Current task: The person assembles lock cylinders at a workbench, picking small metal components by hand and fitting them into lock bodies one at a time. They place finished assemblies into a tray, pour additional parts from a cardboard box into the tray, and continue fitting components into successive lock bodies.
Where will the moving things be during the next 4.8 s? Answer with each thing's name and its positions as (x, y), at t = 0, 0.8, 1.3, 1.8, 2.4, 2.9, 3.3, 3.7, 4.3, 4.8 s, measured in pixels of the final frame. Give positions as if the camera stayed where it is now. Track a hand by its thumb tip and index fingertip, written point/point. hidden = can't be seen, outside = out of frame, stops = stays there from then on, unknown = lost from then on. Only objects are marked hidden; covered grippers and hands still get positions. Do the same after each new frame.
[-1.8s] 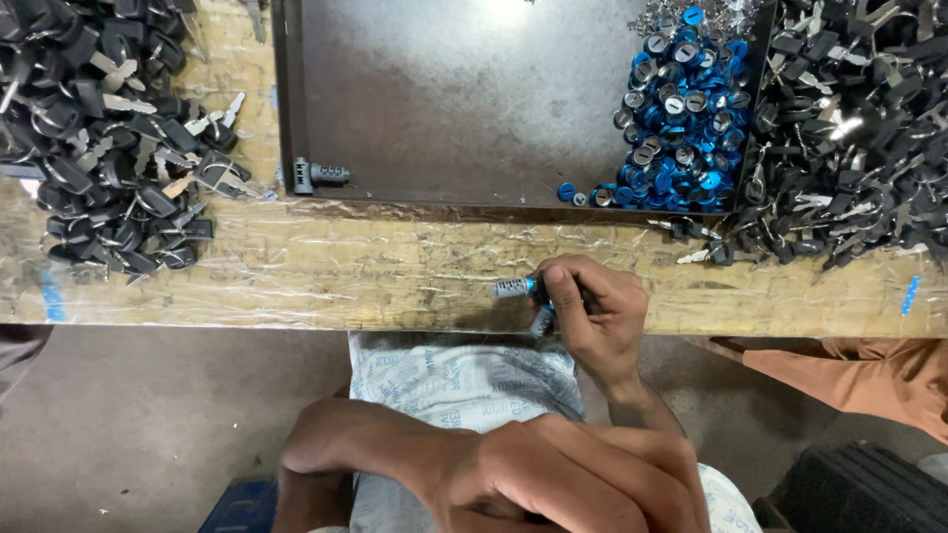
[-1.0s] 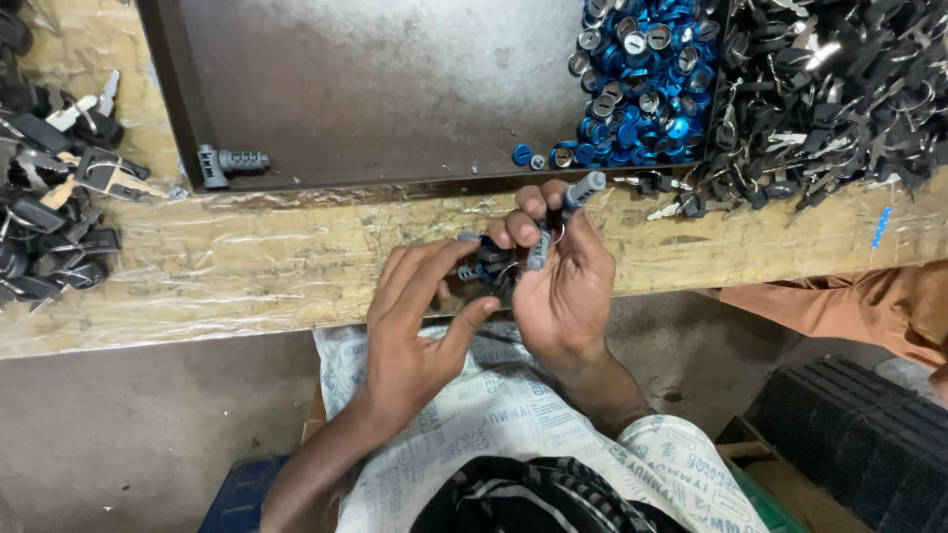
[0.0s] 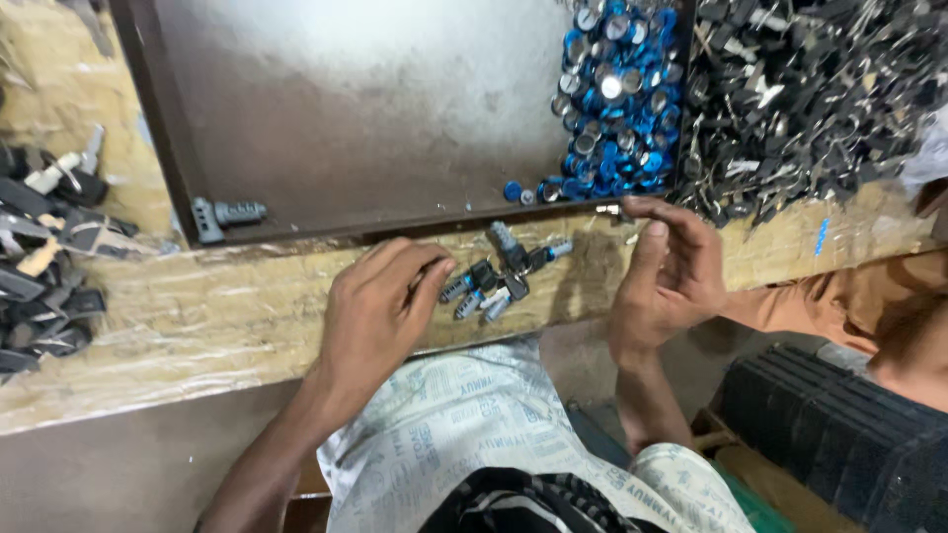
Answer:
left hand: (448, 269)/(441, 255) (445, 266)/(441, 254) (444, 275)/(450, 256) (395, 264)/(400, 266) (381, 267)/(390, 270) (373, 261)/(385, 266) (419, 253)/(420, 258) (423, 263)/(427, 270) (467, 266)/(465, 267) (451, 259)/(446, 260)
right hand: (655, 212)/(659, 198) outside (479, 295)/(462, 270) outside outside outside/(545, 7) outside (525, 178)/(515, 199) (495, 257)/(479, 261) (481, 240)/(474, 231)

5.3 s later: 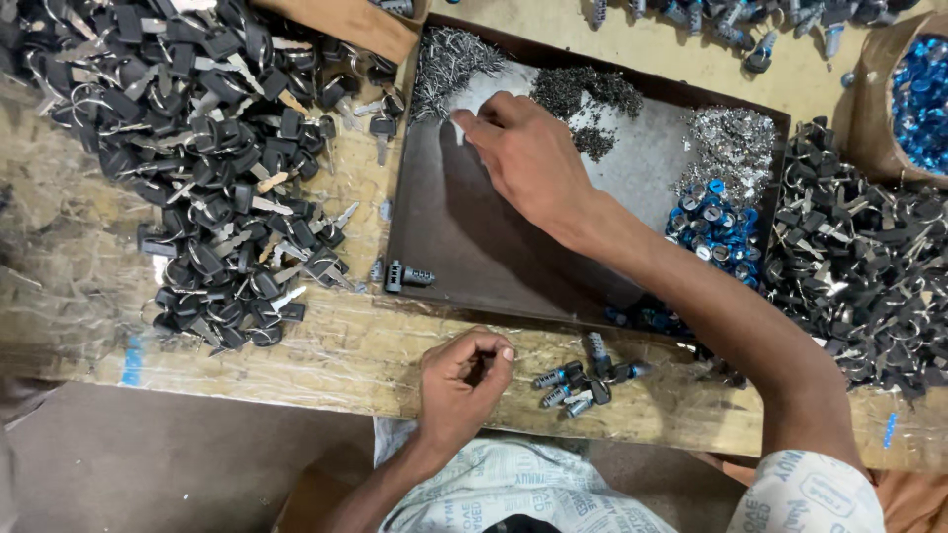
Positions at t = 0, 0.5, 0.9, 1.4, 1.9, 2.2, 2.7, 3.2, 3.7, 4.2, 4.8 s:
grey lock cylinder: (419, 277) (419, 277) (419, 277) (419, 277) (419, 277) (419, 277) (419, 277) (547, 279) (555, 395) (557, 397) (555, 404)
left hand: (510, 353)/(507, 359) (520, 358)/(516, 362) (514, 345)/(512, 350) (535, 386)/(552, 393) (515, 398)/(529, 397) (512, 391)/(522, 390) (464, 363)/(472, 370) (466, 352)/(478, 366) (529, 382)/(530, 394) (537, 389)/(523, 396) (541, 396)/(539, 387)
right hand: (473, 140)/(455, 119) (481, 154)/(482, 140) (481, 136)/(471, 126) (553, 401)/(568, 397) (533, 407)/(548, 408) (531, 405)/(524, 386) (481, 274)/(480, 261) (559, 284)/(543, 263) (548, 408)/(563, 382) (550, 407)/(565, 390) (529, 422)/(544, 416)

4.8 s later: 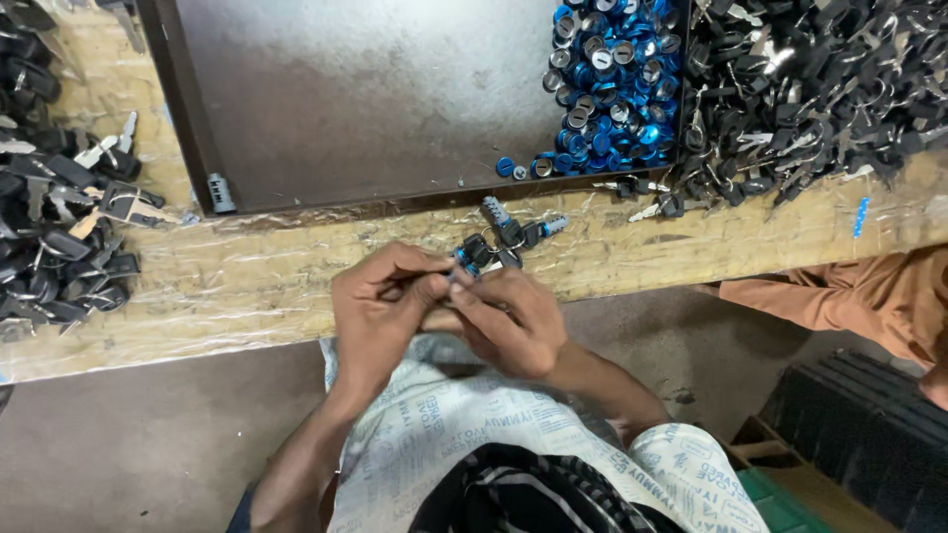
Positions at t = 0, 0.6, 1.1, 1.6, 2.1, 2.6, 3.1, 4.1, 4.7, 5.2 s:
key bunch with lock cylinders: (504, 240) (504, 240) (504, 240) (504, 240) (504, 240) (504, 240) (485, 273) (476, 280) (464, 277) (472, 280)
grey lock cylinder: (458, 277) (416, 271) (420, 294) (508, 368) (511, 356) (490, 307) (419, 306) (454, 289) (445, 292) (458, 296)
blue metal lock cap: hidden (472, 138) (499, 226) (513, 368) (504, 339) (493, 306) (425, 304) (458, 290) hidden hidden
left hand: (445, 272)/(443, 263) (420, 271)/(416, 265) (414, 301)/(415, 290) (503, 375)/(502, 362) (517, 369)/(522, 362) (499, 305)/(496, 295) (428, 306)/(436, 289) (442, 294)/(450, 267) (428, 282)/(416, 325) (446, 291)/(452, 323)
right hand: (444, 302)/(454, 292) (509, 130)/(503, 109) (501, 239)/(508, 226) (517, 378)/(526, 355) (515, 370)/(531, 350) (536, 313)/(527, 295) (508, 282)/(502, 285) (474, 271)/(494, 295) (448, 325)/(469, 325) (473, 317)/(493, 321)

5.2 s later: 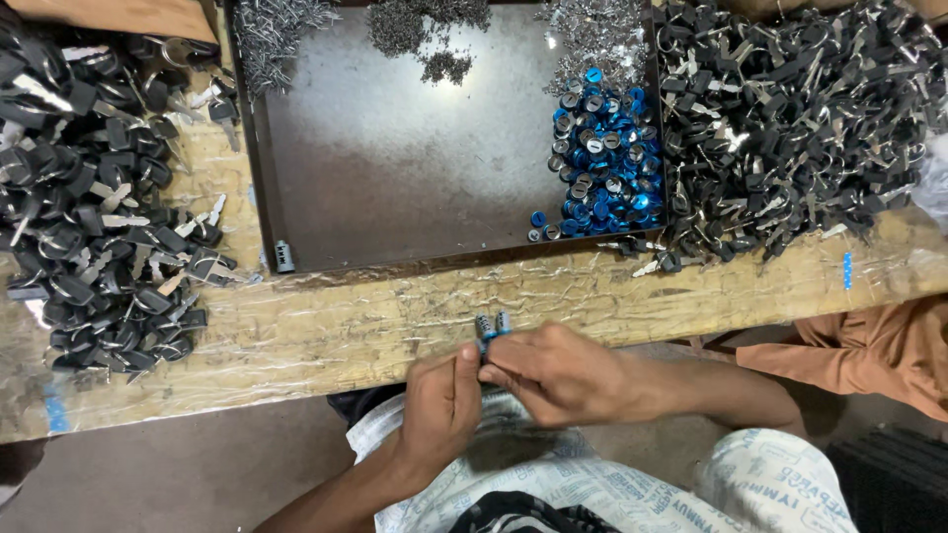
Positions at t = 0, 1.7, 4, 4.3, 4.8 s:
brown cardboard box: (126, 18) (126, 18) hidden (174, 55) (412, 107)
heap of grey lock cylinders: hidden outside hidden (170, 44) (411, 108)
left hand: (468, 347)/(473, 381) (565, 349)/(552, 336) unknown
right hand: (493, 371)/(513, 375) outside (518, 268)/(522, 280) (552, 210)/(536, 214) (518, 9)/(493, 28)

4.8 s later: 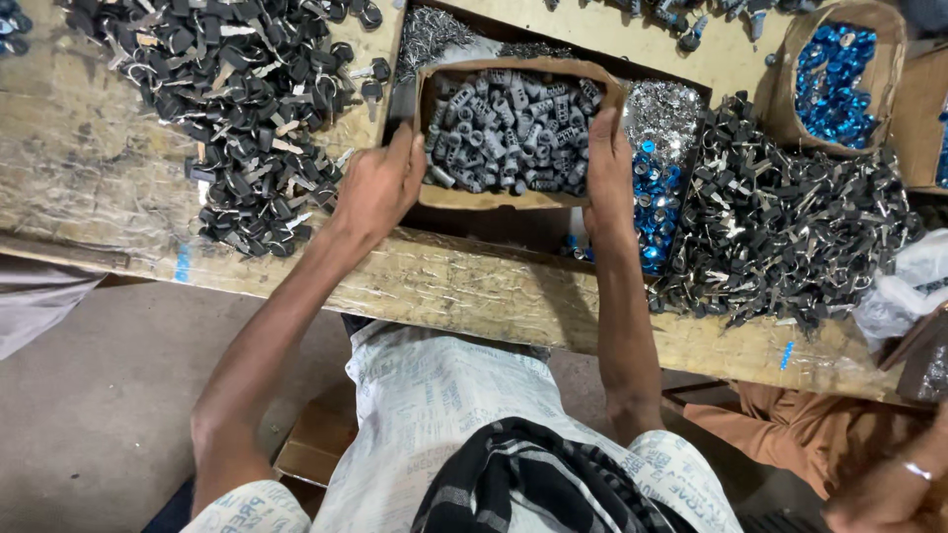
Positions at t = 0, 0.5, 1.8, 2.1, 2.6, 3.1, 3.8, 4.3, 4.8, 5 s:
brown cardboard box: (512, 133) (520, 118) (496, 157) (486, 164) (483, 177) (491, 167) (516, 193) (523, 186) (628, 166) (726, 204)
heap of grey lock cylinders: (511, 133) (515, 122) (485, 195) (481, 206) (479, 237) (473, 194) stops
grey lock cylinder: hidden hidden (487, 286) (487, 286) (487, 286) (487, 286) (487, 286) (487, 286) (492, 285) (470, 269)
left hand: (421, 136)/(415, 131) (410, 89)/(414, 110) (457, 212)/(388, 130) (449, 220)/(382, 144) (444, 239)/(388, 189) (430, 236)/(396, 197) (411, 225)/(408, 205) (401, 224)/(395, 210) (496, 300)/(484, 284) (490, 284)/(487, 272)
right hand: (616, 94)/(589, 89) (646, 125)/(623, 90) (592, 163)/(586, 104) (595, 146)/(573, 132) (597, 201)/(577, 175) (612, 201)/(591, 169) (646, 251)/(629, 209) (642, 246)/(645, 203) (741, 268)/(726, 217) (786, 316)/(779, 253)

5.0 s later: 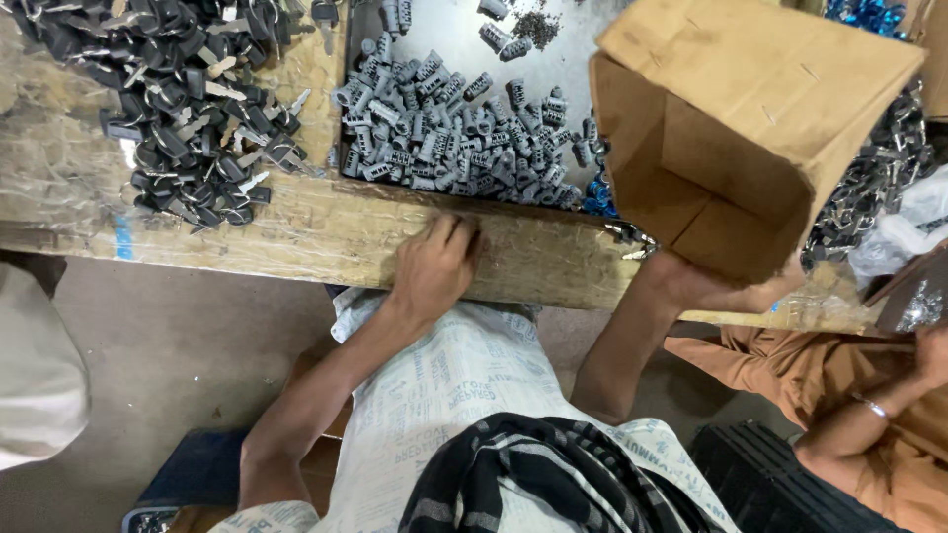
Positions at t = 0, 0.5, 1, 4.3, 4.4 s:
brown cardboard box: (741, 141) (733, 172) (710, 177) outside outside
grey lock cylinder: (456, 224) (370, 170) hidden hidden hidden
left hand: (478, 236)/(474, 224) (381, 164)/(364, 158) (322, 121)/(311, 111) unknown
right hand: (795, 265)/(794, 197) (765, 290)/(763, 241) (760, 280)/(754, 233) (535, 288)/(532, 278) (534, 288)/(532, 277)

